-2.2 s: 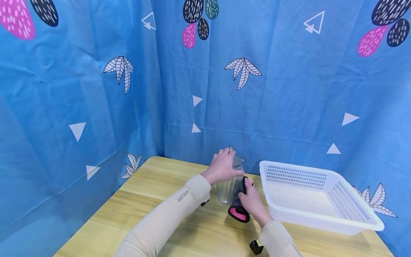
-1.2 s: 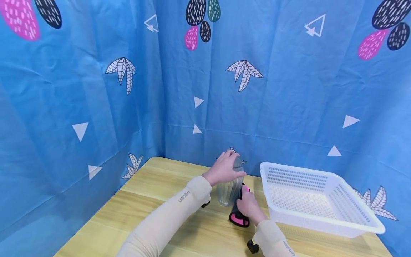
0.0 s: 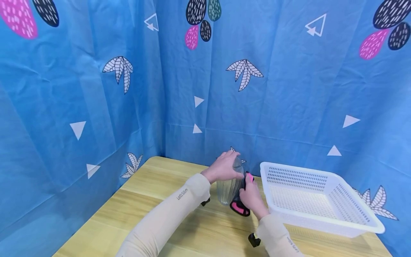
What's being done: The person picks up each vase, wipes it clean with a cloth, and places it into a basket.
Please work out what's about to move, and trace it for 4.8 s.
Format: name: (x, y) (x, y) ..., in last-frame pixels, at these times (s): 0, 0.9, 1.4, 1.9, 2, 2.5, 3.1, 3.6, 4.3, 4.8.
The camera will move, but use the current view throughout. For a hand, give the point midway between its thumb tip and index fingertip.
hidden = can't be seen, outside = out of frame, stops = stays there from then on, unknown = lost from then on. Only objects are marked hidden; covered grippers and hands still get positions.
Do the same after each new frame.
gray and pink cloth: (240, 198) (242, 176) (239, 199) (239, 205) (240, 201) (240, 190) (239, 201) (242, 179) (238, 208) (243, 184)
right hand: (242, 182) (246, 165) (243, 182) (241, 187) (243, 183) (244, 176) (242, 184) (246, 166) (238, 190) (247, 170)

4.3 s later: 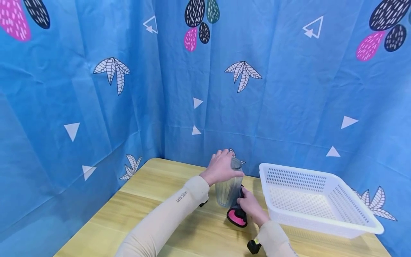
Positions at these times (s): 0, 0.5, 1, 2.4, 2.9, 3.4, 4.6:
gray and pink cloth: (238, 210) (243, 186) (238, 207) (237, 210) (240, 198) (243, 188) (244, 182)
right hand: (238, 192) (246, 171) (240, 188) (237, 190) (243, 182) (245, 173) (246, 169)

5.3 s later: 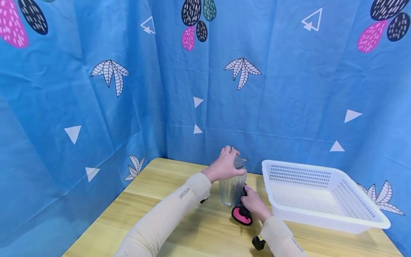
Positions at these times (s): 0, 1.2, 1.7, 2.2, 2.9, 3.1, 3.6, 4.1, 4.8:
gray and pink cloth: (241, 209) (242, 210) (244, 196) (245, 189) (243, 205) (245, 195) (247, 186) (244, 210) (251, 205)
right hand: (242, 191) (243, 190) (247, 180) (247, 175) (244, 187) (248, 180) (249, 170) (244, 192) (257, 190)

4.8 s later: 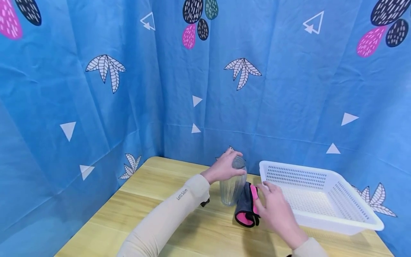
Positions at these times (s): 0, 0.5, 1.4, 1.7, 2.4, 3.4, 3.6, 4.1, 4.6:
clear ribbed glass vase: (232, 182) (233, 182) (233, 183) (233, 182) (235, 180) (277, 156) (293, 161) (310, 184) (306, 195)
left hand: (242, 164) (242, 164) (242, 165) (242, 165) (232, 171) (287, 147) (304, 153) (323, 181) (311, 198)
right hand: (255, 191) (306, 179) (350, 196) unknown

